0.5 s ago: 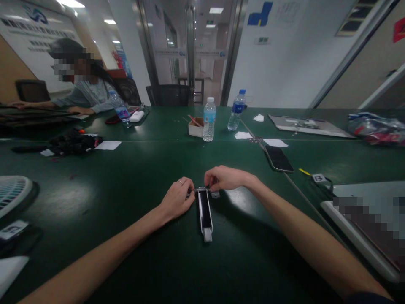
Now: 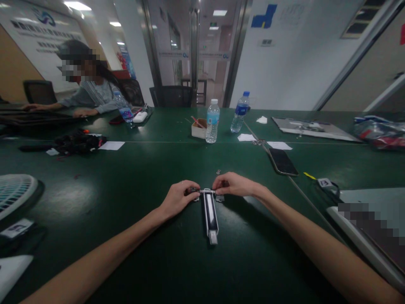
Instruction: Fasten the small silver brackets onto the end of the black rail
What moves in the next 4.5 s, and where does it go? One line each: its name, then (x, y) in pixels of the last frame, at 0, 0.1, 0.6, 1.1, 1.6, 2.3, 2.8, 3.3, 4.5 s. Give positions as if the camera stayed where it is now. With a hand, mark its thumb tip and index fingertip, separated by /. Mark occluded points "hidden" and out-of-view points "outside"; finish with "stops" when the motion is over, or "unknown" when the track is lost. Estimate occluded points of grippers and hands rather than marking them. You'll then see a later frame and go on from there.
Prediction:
right hand: (217, 193)/(214, 192) (217, 194)/(214, 192) (216, 194)/(213, 193) (230, 175)/(227, 172) (223, 175)/(219, 171) (222, 174)/(218, 172) (223, 175)/(219, 177) (221, 189)/(219, 191) (222, 194)/(219, 193)

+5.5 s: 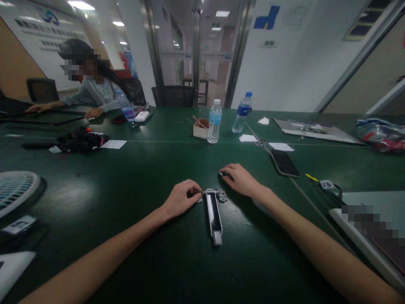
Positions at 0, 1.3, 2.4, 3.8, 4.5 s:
right hand: (224, 177)/(220, 173) (212, 185)/(211, 186) (221, 192)/(220, 193) (231, 178)/(230, 179) (222, 195)/(220, 193)

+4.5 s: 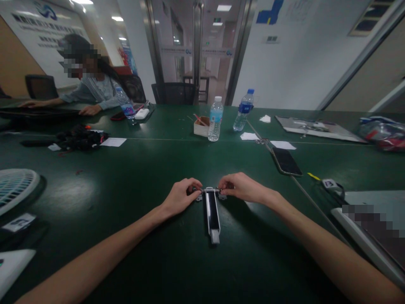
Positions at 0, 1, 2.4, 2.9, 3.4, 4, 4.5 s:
right hand: (223, 193)/(220, 192) (223, 194)/(221, 192) (223, 191)/(222, 193) (222, 193)/(222, 193) (222, 193)/(223, 191) (223, 193)/(222, 192) (233, 176)/(230, 173)

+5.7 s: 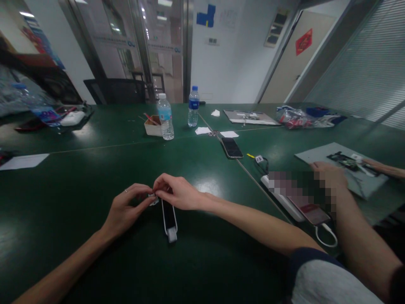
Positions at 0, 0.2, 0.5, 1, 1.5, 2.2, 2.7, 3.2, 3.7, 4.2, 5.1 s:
left hand: (153, 199)/(153, 193) (150, 192)/(149, 190) (155, 196)/(153, 195) stops
right hand: (156, 195)/(154, 191) (163, 186)/(163, 183) (174, 188)/(175, 187) (177, 191)/(176, 190) (178, 191)/(178, 191) (178, 191)/(178, 190) (178, 192)/(178, 191) (177, 192)/(178, 191) (178, 192)/(178, 191) (177, 192)/(177, 191) (165, 200)/(165, 190)

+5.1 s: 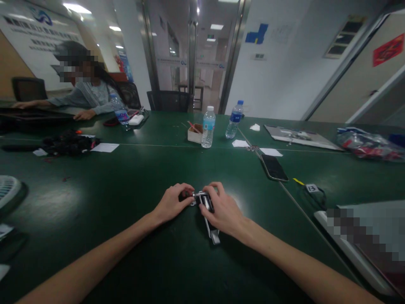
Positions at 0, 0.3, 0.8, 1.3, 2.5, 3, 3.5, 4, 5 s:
black rail with silver edges and brackets: (208, 216) (213, 209) (232, 156) (235, 157) (235, 157) (235, 157) (235, 157) (235, 158) (237, 160)
right hand: (202, 203)/(203, 193) (207, 196)/(199, 189) (232, 157)/(229, 151) (233, 153)/(232, 149) (233, 153)/(231, 150) (233, 153)/(231, 151) (233, 157)/(227, 149) (234, 159)/(228, 150) (232, 154)/(239, 151)

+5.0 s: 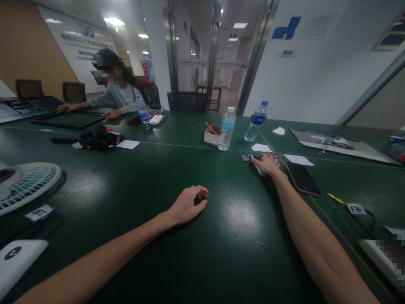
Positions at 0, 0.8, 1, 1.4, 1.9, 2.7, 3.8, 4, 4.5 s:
right hand: (251, 157)/(260, 155) (251, 158)/(263, 154) (252, 158)/(262, 155) (262, 157)/(262, 158) (263, 160)/(262, 159) (267, 160)/(265, 157) (251, 163)/(258, 164) stops

